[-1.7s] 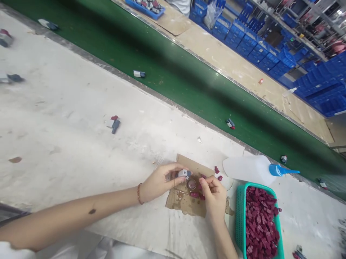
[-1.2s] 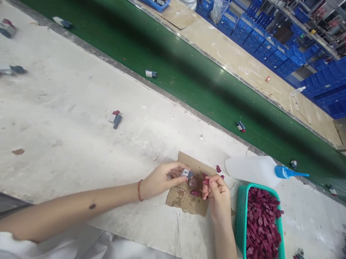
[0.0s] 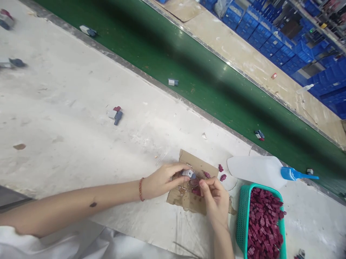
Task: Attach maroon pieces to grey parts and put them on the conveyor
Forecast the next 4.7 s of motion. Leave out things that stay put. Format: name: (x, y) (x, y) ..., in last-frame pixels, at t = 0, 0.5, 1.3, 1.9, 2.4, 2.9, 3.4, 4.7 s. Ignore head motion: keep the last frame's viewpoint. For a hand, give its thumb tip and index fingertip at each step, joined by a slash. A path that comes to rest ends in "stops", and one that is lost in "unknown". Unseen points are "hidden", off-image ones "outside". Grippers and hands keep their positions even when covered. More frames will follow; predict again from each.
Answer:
grey plastic part: (189, 174) (189, 183) (187, 187) (198, 102) (210, 102) stops
grey plastic part: (173, 82) (173, 82) (173, 82) (173, 82) (173, 82) (225, 118) (218, 117) (192, 179)
maroon piece: (200, 184) (197, 184) (194, 188) (203, 100) (213, 99) stops
maroon piece: hidden hidden hidden hidden (268, 224) (240, 210) (218, 186) (207, 185)
left hand: (189, 176)/(192, 175) (191, 185)/(193, 185) (190, 189)/(189, 189) (186, 102)/(186, 98) (207, 113)/(211, 107) (218, 122)/(221, 115) (213, 116)/(217, 114) (192, 179)/(187, 185)
right hand: (201, 180)/(200, 189) (203, 178)/(201, 188) (196, 184)/(190, 197) (255, 218)/(252, 214) (261, 221)/(257, 219) (234, 198)/(228, 202) (214, 180)/(211, 188) (209, 180)/(204, 186)

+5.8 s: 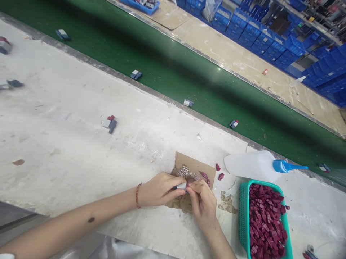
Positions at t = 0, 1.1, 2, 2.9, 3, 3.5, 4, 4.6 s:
grey plastic part: (181, 186) (198, 102) (292, 150) stops
grey plastic part: (188, 103) (188, 103) (207, 143) (181, 173) (183, 174) (184, 183) (184, 190) (195, 200)
maroon piece: (188, 186) (200, 102) (222, 113) stops
maroon piece: hidden hidden (273, 218) (191, 187) (191, 186) (198, 184) (192, 190) (205, 203)
left hand: (186, 192)/(182, 192) (194, 108)/(197, 100) (205, 142)/(206, 142) (187, 175)/(190, 164) (187, 181)/(191, 166) (188, 186)/(183, 193) (188, 194)/(185, 195) (190, 200)/(187, 198)
right hand: (190, 188)/(185, 193) (264, 207)/(256, 200) (262, 211)/(255, 204) (197, 184)/(195, 193) (197, 185)/(195, 194) (203, 182)/(202, 185) (197, 189)/(196, 192) (194, 196)/(190, 199)

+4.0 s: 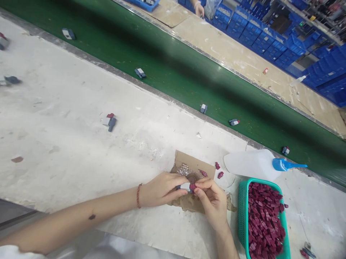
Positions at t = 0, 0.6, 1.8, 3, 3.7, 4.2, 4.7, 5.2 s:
grey plastic part: (184, 187) (195, 197) (310, 160) stops
grey plastic part: (203, 109) (203, 109) (238, 129) (196, 151) (187, 177) (188, 180) (196, 188) (211, 131)
maroon piece: (192, 187) (205, 200) (246, 124) stops
maroon piece: hidden hidden (282, 213) (193, 187) (201, 183) (196, 182) (204, 189) (223, 135)
left hand: (188, 192)/(185, 193) (190, 198)/(187, 196) (231, 129)/(234, 128) (200, 154)/(199, 148) (189, 184)/(188, 172) (190, 187)/(186, 177) (189, 189)/(185, 180) (199, 127)/(199, 124)
right hand: (197, 187)/(195, 190) (194, 194)/(190, 197) (279, 209)/(272, 202) (195, 181)/(191, 188) (204, 178)/(200, 182) (197, 179)/(192, 181) (194, 185)/(188, 187) (263, 205)/(255, 202)

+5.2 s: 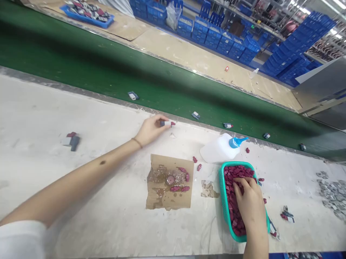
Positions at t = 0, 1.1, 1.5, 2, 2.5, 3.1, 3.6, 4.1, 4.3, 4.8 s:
grey plastic part: (164, 123) (240, 130) stops
grey plastic part: (196, 115) (192, 126) hidden hidden hidden (147, 169) (152, 173) (154, 176) (152, 177) (160, 182)
grey plastic part: (132, 96) (132, 96) (159, 103) (150, 117) (140, 132) (139, 136) stops
maroon piece: (173, 124) (195, 111) stops
maroon piece: hidden (206, 182) (186, 177) (166, 179) (163, 177) (162, 176) (168, 174) (160, 175) (161, 177) (168, 182)
left hand: (170, 126)/(169, 122) (190, 127)/(194, 127) (164, 109)/(162, 101) (168, 109)/(166, 110) (140, 136)/(144, 132) (161, 171)/(162, 166) (164, 182)/(162, 175) (163, 183)/(162, 179) (163, 183)/(164, 179) (165, 188)/(167, 184)
right hand: (237, 181)/(233, 181) (209, 179)/(207, 181) (191, 173)/(190, 174) (171, 175)/(175, 182) (169, 177)/(173, 189) (167, 177)/(171, 188) (176, 168)/(181, 179) (169, 170)/(175, 182) (167, 171)/(173, 185) (175, 176)/(174, 188)

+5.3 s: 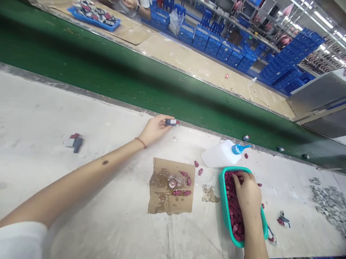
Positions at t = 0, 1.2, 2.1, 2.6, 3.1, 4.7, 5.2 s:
grey plastic part: (171, 122) (243, 136) stops
grey plastic part: hidden (150, 158) (150, 172) (156, 180) (157, 184) (157, 114) (168, 112)
maroon piece: (178, 122) (243, 133) stops
maroon piece: hidden (167, 180) (172, 177) (170, 179) (163, 182) (160, 112) (171, 115)
left hand: (172, 126)/(174, 120) (157, 161)/(157, 154) (161, 173)/(164, 166) (163, 183)/(165, 182) (163, 190)/(164, 189) (166, 112)/(163, 116) (129, 97)/(126, 86)
right hand: (236, 173)/(236, 177) (174, 181)/(173, 187) (180, 175)/(179, 178) (179, 179)/(177, 180) (171, 183)/(170, 185) unknown

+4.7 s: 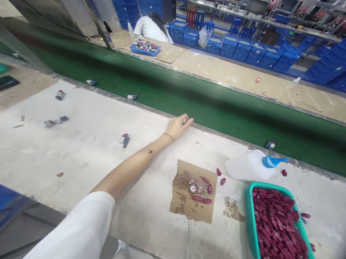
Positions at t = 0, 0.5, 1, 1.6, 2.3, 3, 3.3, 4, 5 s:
grey plastic part: (184, 121) (194, 119) stops
grey plastic part: (132, 97) (132, 97) (147, 101) (164, 122) (181, 174) (181, 174) (178, 171) (178, 181) (179, 188)
maroon piece: (187, 119) (196, 122) stops
maroon piece: hidden hidden (334, 234) (267, 209) (207, 188) (191, 188) (191, 187) (195, 190) (188, 191)
left hand: (191, 120)/(188, 123) (162, 107)/(161, 98) (150, 103)/(147, 100) (170, 121)/(172, 122) (183, 181)/(187, 177) (183, 180)/(188, 174) (183, 182)/(190, 173) (182, 180)/(179, 192) (181, 191)/(186, 195)

